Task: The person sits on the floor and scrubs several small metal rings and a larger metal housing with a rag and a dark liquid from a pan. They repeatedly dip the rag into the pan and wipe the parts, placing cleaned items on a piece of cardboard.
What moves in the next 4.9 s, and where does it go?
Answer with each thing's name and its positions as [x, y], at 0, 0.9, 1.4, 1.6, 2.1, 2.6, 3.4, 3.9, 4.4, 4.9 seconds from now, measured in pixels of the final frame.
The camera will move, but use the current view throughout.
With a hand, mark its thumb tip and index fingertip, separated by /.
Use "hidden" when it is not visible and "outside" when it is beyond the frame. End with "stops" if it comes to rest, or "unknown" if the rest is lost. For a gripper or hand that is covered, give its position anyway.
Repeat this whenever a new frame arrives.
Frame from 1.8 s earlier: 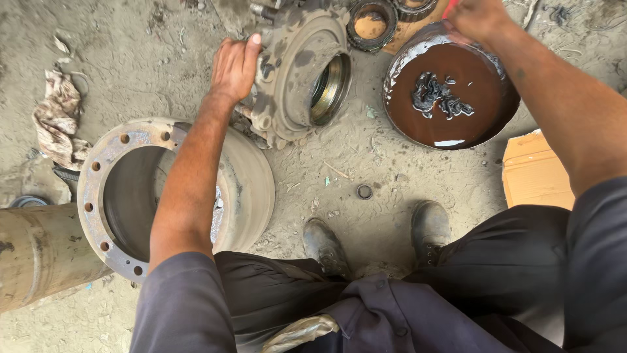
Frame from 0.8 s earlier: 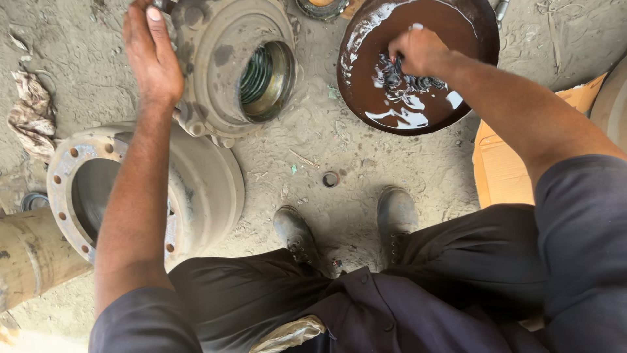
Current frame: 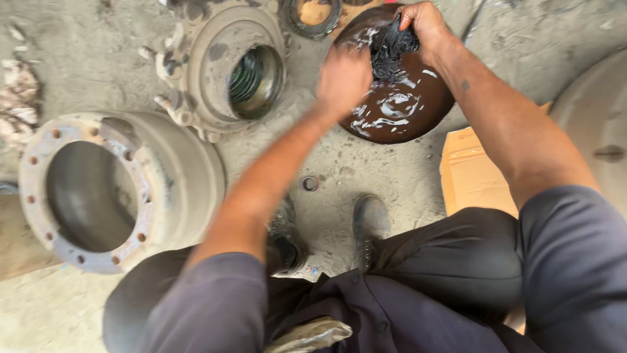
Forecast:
dark oily rag: [394, 47] [385, 56] [367, 68] [381, 71] [381, 55] [373, 58] [363, 56] [372, 54] [374, 61] [374, 54]
left hand: [362, 66]/[361, 52] [368, 87]/[366, 81] [368, 88]/[367, 82] [364, 90]/[364, 84] [370, 67]/[374, 65] [380, 52]/[387, 48] [377, 64]/[379, 46] [386, 65]/[384, 52] [395, 83]/[393, 73] [400, 85]/[401, 77]
right hand: [403, 22]/[400, 21] [437, 28]/[429, 23] [387, 110]/[376, 67] [412, 83]/[403, 62] [403, 34]/[396, 37] [380, 22]/[378, 25] [388, 31]/[370, 41] [393, 28]/[379, 43] [389, 46]/[392, 49] [392, 39]/[396, 41]

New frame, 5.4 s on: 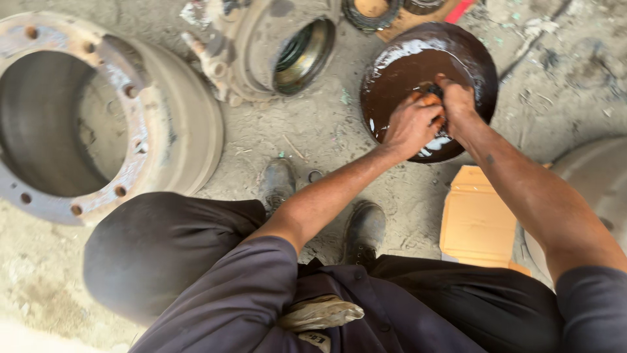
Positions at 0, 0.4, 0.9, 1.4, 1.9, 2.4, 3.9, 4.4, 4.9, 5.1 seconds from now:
dark oily rag: [432, 96] [435, 101] [424, 87] [444, 89] [454, 103] [449, 100] [495, 128] [481, 125] [490, 102] [468, 100]
thick metal ring: hidden hidden hidden hidden hidden hidden hidden hidden [431, 115] [420, 104]
left hand: [437, 123]/[437, 113] [431, 116]/[435, 74] [430, 96]/[426, 83] [444, 114]/[437, 103] [445, 126]/[441, 120] [440, 113]/[442, 109] [434, 131]/[437, 117] [446, 122]/[447, 116] [434, 104]/[434, 105] [421, 87]/[420, 90]
right hand: [439, 74]/[432, 79] [449, 62]/[422, 72] [437, 81]/[425, 81] [442, 66]/[426, 71] [448, 87]/[436, 83] [450, 77]/[460, 80] [492, 125]/[511, 120] [476, 125]/[495, 117] [488, 96]/[499, 92] [450, 109]/[480, 90]

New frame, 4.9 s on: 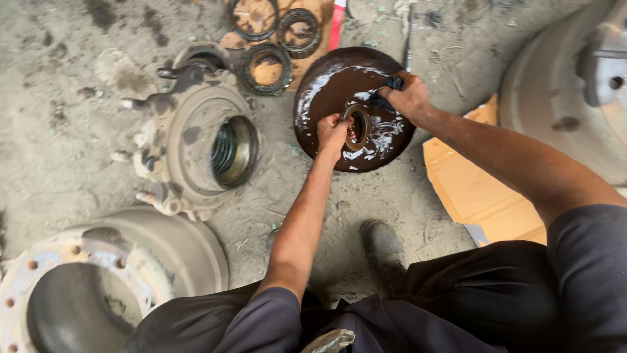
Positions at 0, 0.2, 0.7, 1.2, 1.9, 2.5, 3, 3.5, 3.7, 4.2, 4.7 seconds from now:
dark oily rag: [388, 93] [372, 100] [353, 127] [334, 132] [371, 114] [362, 104] [344, 121] [348, 127] [345, 125] [361, 127] [339, 134]
thick metal ring: [356, 127] [339, 126] [320, 123] [333, 113] [351, 90] [347, 106] [336, 128] [337, 110] [335, 113] [347, 109] [322, 122]
left hand: [351, 118]/[352, 118] [331, 114]/[332, 117] [294, 105]/[312, 112] [317, 94]/[333, 115] [305, 83]/[332, 88] [304, 77]/[330, 81] [316, 86]/[335, 95] [292, 100]/[318, 101] [310, 88]/[333, 100] [311, 105]/[330, 101] [322, 98]/[337, 98]
right hand: [382, 91]/[390, 81] [364, 116]/[377, 88] [365, 130]/[354, 114] [346, 134]/[327, 101] [371, 98]/[371, 93] [357, 100]/[365, 81] [347, 123]/[355, 101] [346, 117]/[350, 106] [352, 123]/[356, 111] [355, 120]/[357, 113] [340, 141]/[338, 118]

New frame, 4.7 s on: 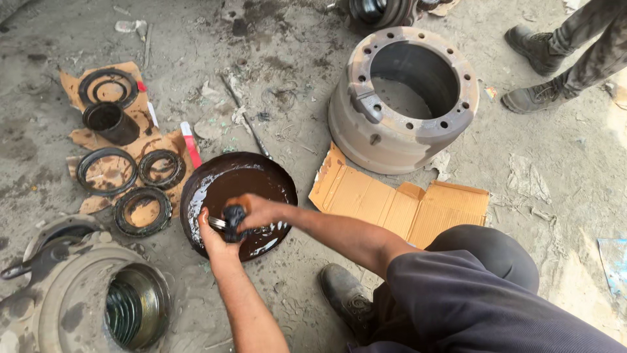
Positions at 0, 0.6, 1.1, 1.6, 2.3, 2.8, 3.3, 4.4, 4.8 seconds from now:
dark oily rag: [233, 222] [245, 213] [248, 195] [227, 228] [226, 204] [252, 229] stops
thick metal ring: [218, 225] [214, 229] [215, 225] [217, 225] [221, 224] [218, 223] [223, 206] [356, 206] [359, 207]
left hand: [205, 206]/[219, 200] [183, 218]/[204, 212] [177, 231]/[199, 215] [184, 223]/[204, 212] [191, 217]/[213, 206] [192, 219]/[206, 211] [198, 203]/[202, 194] [239, 224]/[234, 226] [239, 223]/[233, 223]
right hand: [240, 228]/[227, 212] [257, 231]/[241, 207] [239, 193]/[240, 187] [223, 247]/[208, 240] [222, 213]/[209, 199] [236, 228]/[228, 205] [208, 200]/[219, 213] [355, 208]/[359, 208] [364, 224]/[367, 224]

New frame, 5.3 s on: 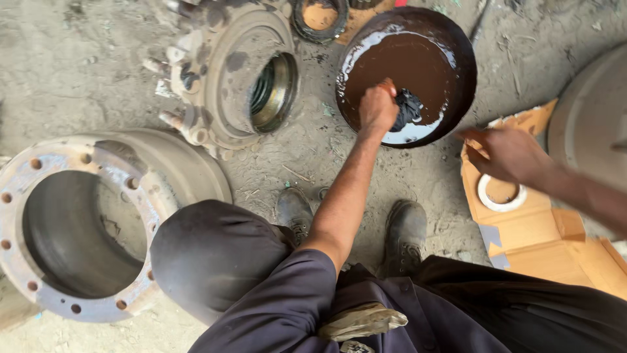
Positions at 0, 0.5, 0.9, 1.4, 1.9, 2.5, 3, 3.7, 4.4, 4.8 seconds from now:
dark oily rag: [407, 108] [410, 98] [396, 91] [384, 117] hidden hidden hidden [418, 98] [435, 94] [394, 82]
thin metal ring: hidden hidden hidden [241, 26] [236, 27] [233, 25] outside [384, 99] [387, 76] [392, 78]
left hand: [389, 104]/[392, 91] [391, 99]/[392, 89] [383, 108]/[386, 100] [290, 3]/outside [264, 15]/[246, 26] [252, 2]/[242, 12] outside [373, 110]/[378, 113] [375, 72]/[380, 70] [386, 81]/[389, 74]
right hand: [470, 154]/[457, 134] [412, 98]/[415, 83] [389, 106]/[402, 65] [377, 128]/[379, 117] [371, 133]/[376, 107] [375, 132]/[380, 115] [384, 109]/[397, 71] [419, 107]/[426, 90] [434, 96]/[449, 82] [401, 92]/[398, 63]

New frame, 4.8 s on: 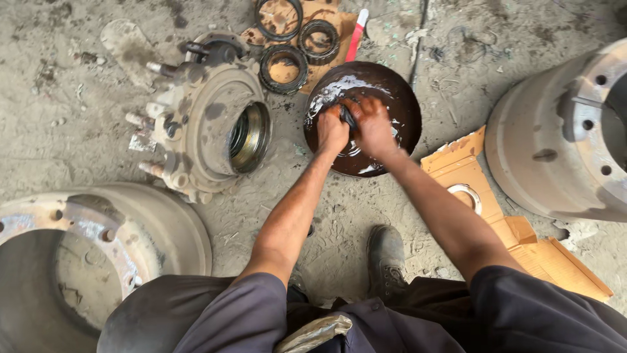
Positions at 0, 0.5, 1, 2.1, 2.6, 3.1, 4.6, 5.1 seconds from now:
dark oily rag: [348, 118] [365, 116] [363, 114] [372, 120] [369, 121] [371, 119] [360, 125] [372, 126]
thin metal ring: [347, 115] [352, 117] hidden [362, 117] [361, 119] [370, 97] [335, 113] [338, 113]
left hand: [343, 118]/[344, 112] [336, 114]/[338, 105] [356, 112]/[363, 98] [355, 99]/[353, 98] [368, 106]/[368, 100] [354, 96]/[353, 91] [341, 94]/[312, 90] [307, 93]/[340, 88]
right hand: [355, 126]/[348, 102] [366, 120]/[368, 108] [372, 111]/[374, 87] [386, 128]/[381, 103] [378, 125]/[370, 104] [372, 118]/[370, 116] [371, 121]/[370, 115] [369, 149]/[365, 124]

